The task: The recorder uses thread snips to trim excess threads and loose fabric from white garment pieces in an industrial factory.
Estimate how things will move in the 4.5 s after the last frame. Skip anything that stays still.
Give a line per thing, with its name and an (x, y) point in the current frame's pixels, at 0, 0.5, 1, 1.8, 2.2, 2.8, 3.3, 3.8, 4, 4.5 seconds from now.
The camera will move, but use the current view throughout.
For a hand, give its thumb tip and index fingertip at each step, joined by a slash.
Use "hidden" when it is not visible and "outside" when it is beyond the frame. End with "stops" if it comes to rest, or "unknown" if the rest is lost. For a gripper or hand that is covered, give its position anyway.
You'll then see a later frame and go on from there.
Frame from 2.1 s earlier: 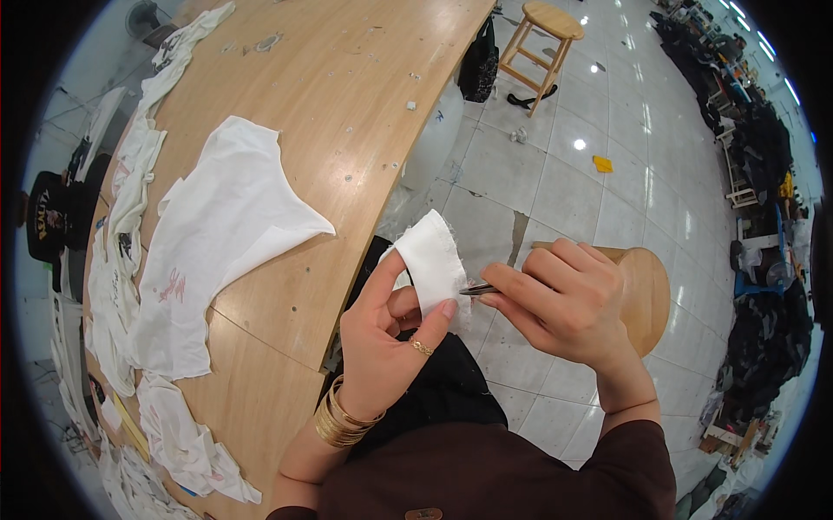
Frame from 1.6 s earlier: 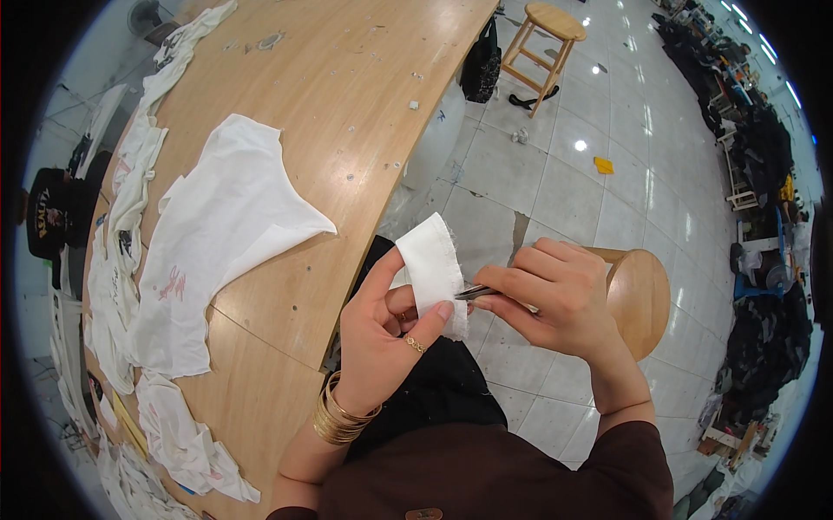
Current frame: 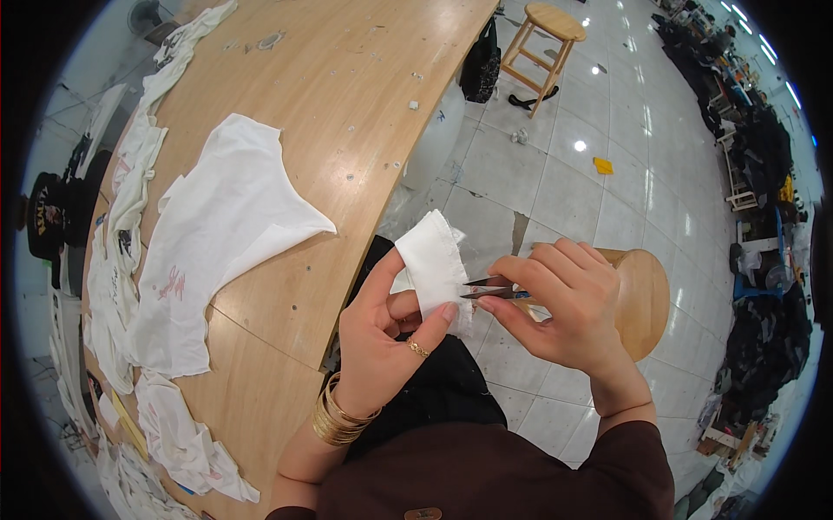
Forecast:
metal thread snips: (497, 289) (493, 289) (501, 291) (525, 285) (509, 282) (498, 287) (498, 289) (496, 289) stops
right hand: (495, 297)/(508, 277) (497, 299)/(509, 279) (485, 309)/(501, 284) (488, 305)/(508, 298) (488, 294)/(508, 275) (488, 295)/(507, 280) (493, 296)/(511, 283) stops

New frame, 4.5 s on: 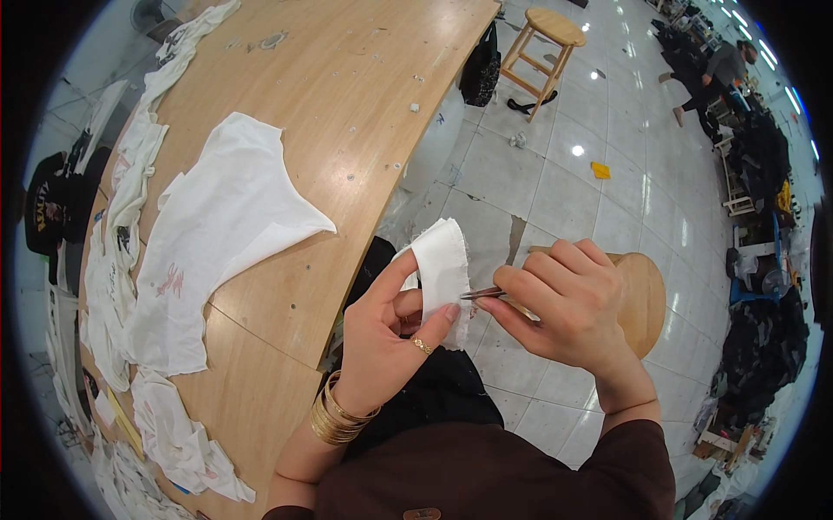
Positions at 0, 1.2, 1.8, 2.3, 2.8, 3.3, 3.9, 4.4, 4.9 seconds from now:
metal thread snips: (491, 292) (519, 315) (515, 317) (511, 321) (528, 326) (515, 311) (524, 286) (516, 332) (534, 296)
right hand: (495, 300)/(512, 286) (482, 308)/(481, 286) (490, 300)/(486, 289) (491, 307)/(484, 295) (508, 306)/(495, 291) (513, 301)/(503, 283) (506, 307)/(518, 268) (494, 313)/(492, 302) (497, 318)/(499, 283)

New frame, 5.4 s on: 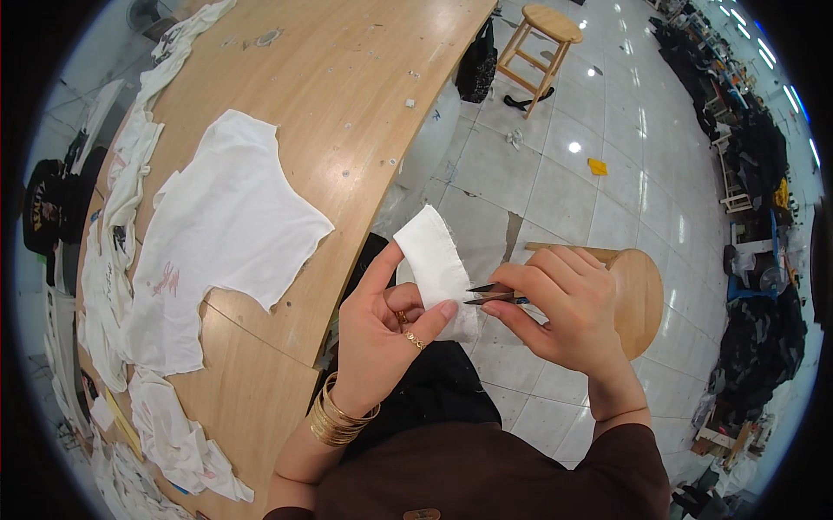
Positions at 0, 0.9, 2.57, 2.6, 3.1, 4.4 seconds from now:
metal thread snips: (497, 295) (498, 295) (499, 295) (499, 295) (529, 289) (518, 263)
right hand: (495, 306)/(508, 282) (499, 304)/(508, 282) (484, 311)/(494, 285) (483, 313)/(493, 286) (481, 314)/(489, 277) (473, 279)/(475, 273)

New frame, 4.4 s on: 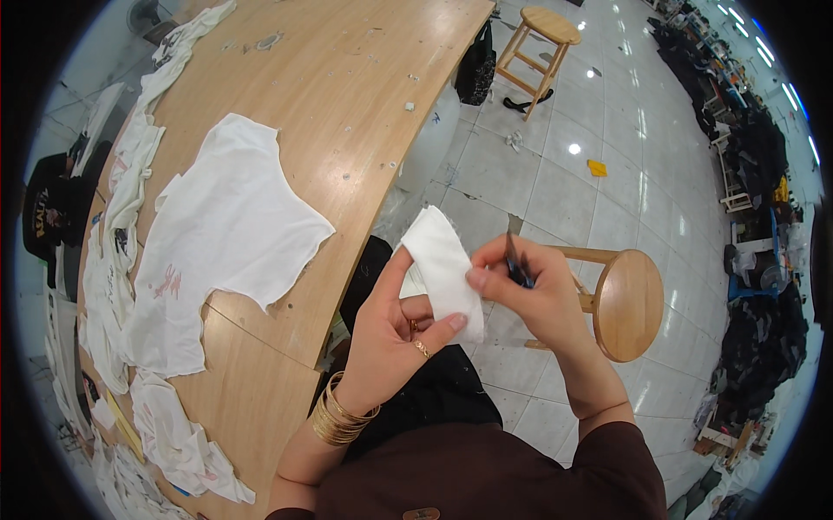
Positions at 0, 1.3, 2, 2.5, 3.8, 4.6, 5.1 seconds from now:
white fabric strip: (446, 270) (430, 281) (429, 281) (428, 281) (435, 283) (426, 282) (430, 296)
metal thread snips: (517, 264) (481, 295) (480, 296) (476, 300) (478, 286) (485, 285) (507, 282)
left hand: (457, 316)/(421, 241) (446, 313)/(435, 266) unknown
right hand: (473, 280)/(474, 274) (489, 300)/(491, 285) (487, 302)/(489, 286) (472, 315)/(486, 286) (484, 294)/(497, 277) (464, 302)/(486, 273) (469, 299)/(502, 285)

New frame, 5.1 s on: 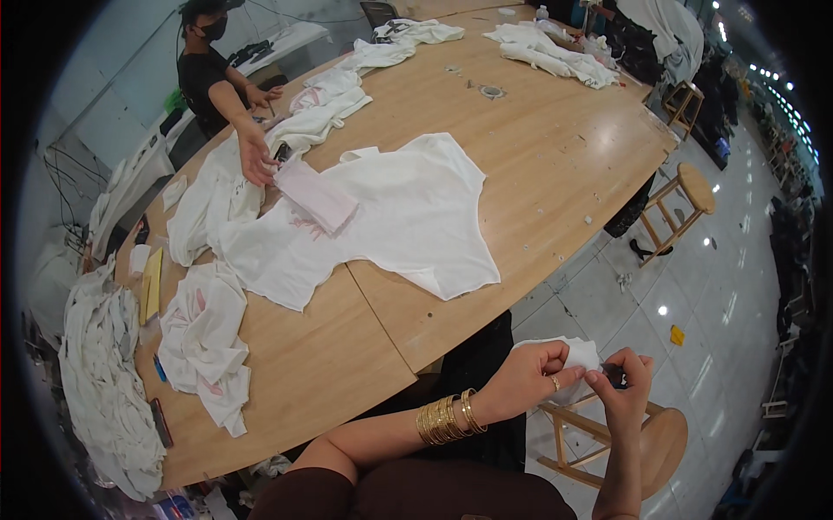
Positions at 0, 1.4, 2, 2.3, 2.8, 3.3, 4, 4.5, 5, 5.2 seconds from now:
white fabric strip: (573, 359) (375, 265) stops
metal thread snips: (613, 376) (425, 183) (358, 192) (332, 211) (334, 284) (301, 309) (320, 310) (340, 338) (361, 371) (360, 368)
stack of pale pink strips: (316, 196) (321, 198) (313, 198) (280, 231) (246, 334) (255, 362) (277, 361) (280, 360) (293, 378) (283, 382)
left hand: (579, 372)/(567, 376) (330, 234)/(312, 232) (324, 212)/(326, 209) (294, 242)/(298, 236) (280, 355)/(270, 331) (286, 392)/(276, 373) (315, 361)/(304, 344) (303, 346)/(307, 333) (296, 348)/(313, 337) (269, 343)/(283, 331)
right hand: (584, 376)/(607, 377) (417, 186)/(437, 171) (339, 205)/(346, 198) (315, 231)/(326, 210) (304, 270)/(314, 261) (281, 303)/(288, 315) (305, 307)/(303, 301) (320, 351)/(326, 332) (345, 392)/(352, 380) (341, 389)/(350, 383)

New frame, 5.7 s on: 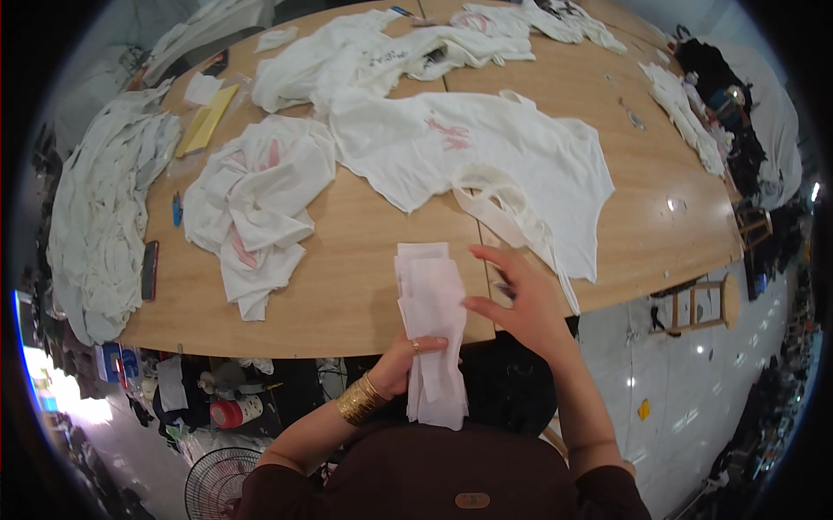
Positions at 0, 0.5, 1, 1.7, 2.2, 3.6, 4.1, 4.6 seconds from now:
metal thread snips: (505, 287) (474, 295) (485, 277) (492, 270) (502, 267) (504, 282) (497, 262) (498, 300)
stack of pale pink strips: (433, 331) (445, 347) (443, 340) (456, 323) (455, 276) (458, 279) (451, 269) (457, 323)
left hand: (438, 337)/(445, 324) (440, 363)/(479, 348) (448, 339)/(477, 324) (451, 319)/(444, 294) (443, 271)/(437, 240) (446, 288)/(454, 264) (430, 274)/(432, 254) (441, 317)/(459, 318)
right hand: (471, 301)/(478, 260) (450, 302)/(449, 245) (457, 307)/(449, 247) (469, 283)/(472, 261) (472, 270)/(471, 256) (471, 282)/(487, 276) (464, 274)/(462, 268) (485, 304)/(462, 306)

